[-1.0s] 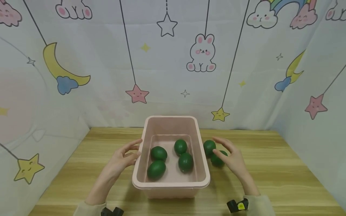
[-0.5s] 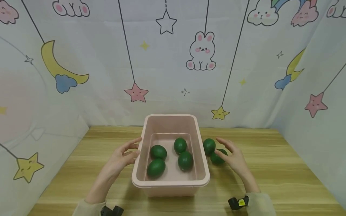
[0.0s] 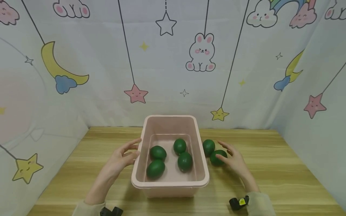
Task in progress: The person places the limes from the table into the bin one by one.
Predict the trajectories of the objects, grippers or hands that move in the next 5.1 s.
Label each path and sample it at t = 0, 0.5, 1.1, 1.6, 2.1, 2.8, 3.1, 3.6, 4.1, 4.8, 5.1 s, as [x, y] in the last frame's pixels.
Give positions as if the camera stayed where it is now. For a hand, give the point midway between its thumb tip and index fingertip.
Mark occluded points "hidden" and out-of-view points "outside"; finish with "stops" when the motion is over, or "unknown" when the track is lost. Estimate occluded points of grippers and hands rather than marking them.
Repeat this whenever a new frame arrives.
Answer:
green lime: [218, 158] [219, 157] [219, 157] [218, 158] [220, 157] [222, 156] [222, 155] [223, 152] [224, 148] [222, 143] [221, 141]
right hand: [213, 147] [211, 149] [211, 151] [210, 152] [212, 152] [213, 151] [214, 150] [214, 148] [213, 145] [212, 140] [212, 139]

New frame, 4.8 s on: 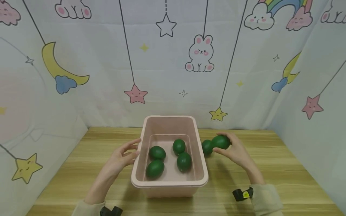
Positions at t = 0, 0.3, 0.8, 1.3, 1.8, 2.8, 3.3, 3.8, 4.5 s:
green lime: [221, 143] [220, 141] [218, 137] [215, 133] [211, 126] [193, 117] [183, 116] [173, 119] [166, 127]
right hand: [211, 140] [210, 139] [209, 136] [205, 132] [201, 127] [184, 118] [176, 117] [167, 120] [162, 130]

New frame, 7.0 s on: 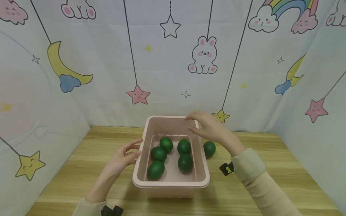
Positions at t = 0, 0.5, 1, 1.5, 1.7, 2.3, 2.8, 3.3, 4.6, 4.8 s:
right hand: [183, 125] [190, 126] [198, 130] [202, 132] [203, 133] [205, 135] [207, 134] [206, 135] [203, 145] [203, 145]

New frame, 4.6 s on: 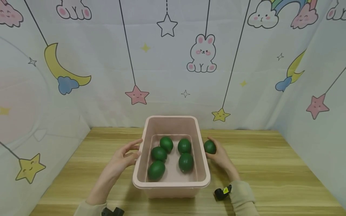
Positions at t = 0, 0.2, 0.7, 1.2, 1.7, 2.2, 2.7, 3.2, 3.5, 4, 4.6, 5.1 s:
green lime: [210, 148] [210, 148] [211, 147] [211, 147] [213, 144] [216, 141] [218, 139] [223, 136] [223, 135] [219, 134] [208, 135] [198, 139]
right hand: [203, 144] [203, 144] [204, 144] [204, 143] [206, 141] [208, 139] [210, 136] [214, 133] [214, 133] [209, 133] [199, 136] [189, 141]

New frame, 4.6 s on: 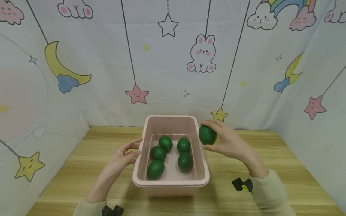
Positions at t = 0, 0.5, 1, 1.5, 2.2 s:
green lime: [208, 134] [198, 138] [186, 141] [179, 141] [177, 142]
right hand: [198, 135] [189, 140] [177, 144] [172, 145] [170, 145]

